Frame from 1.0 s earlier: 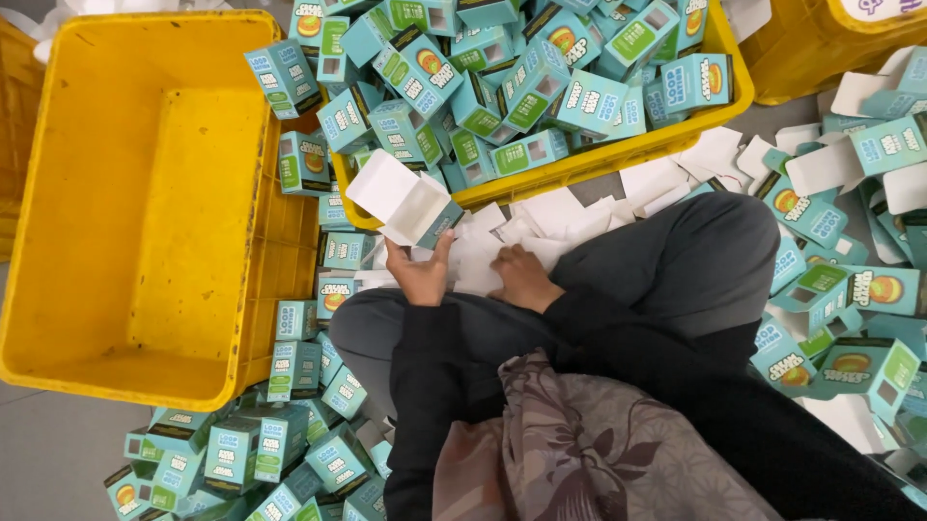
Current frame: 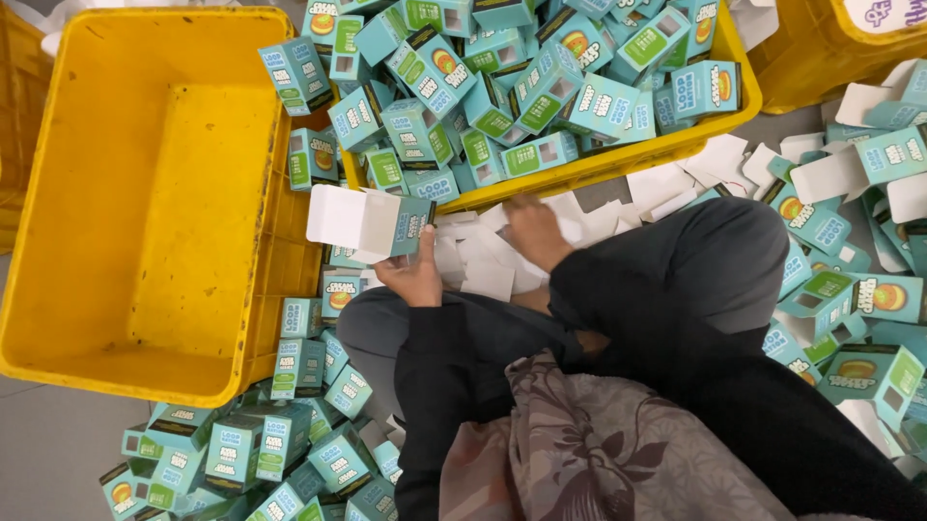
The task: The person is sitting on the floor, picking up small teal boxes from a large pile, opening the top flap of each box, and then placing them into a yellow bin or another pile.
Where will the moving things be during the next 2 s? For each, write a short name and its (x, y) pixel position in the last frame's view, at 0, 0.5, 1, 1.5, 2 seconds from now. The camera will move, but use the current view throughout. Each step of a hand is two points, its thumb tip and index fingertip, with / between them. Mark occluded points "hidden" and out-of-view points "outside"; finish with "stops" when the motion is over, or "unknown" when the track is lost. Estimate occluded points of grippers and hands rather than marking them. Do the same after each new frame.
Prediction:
teal box with open white flap: (388, 227) (387, 227) (440, 228) (458, 227) (454, 233)
white folded cardboard insert: hidden (466, 225) (503, 220) (540, 190) (502, 222)
left hand: (434, 232)/(390, 232) (428, 232)/(388, 233) (432, 256)/(454, 223) (483, 266)/(461, 238) (478, 249)/(451, 219)
right hand: (508, 226)/(507, 210) (496, 224)/(493, 222) (527, 222)/(517, 208) (546, 208)/(557, 176) (527, 234)/(508, 215)

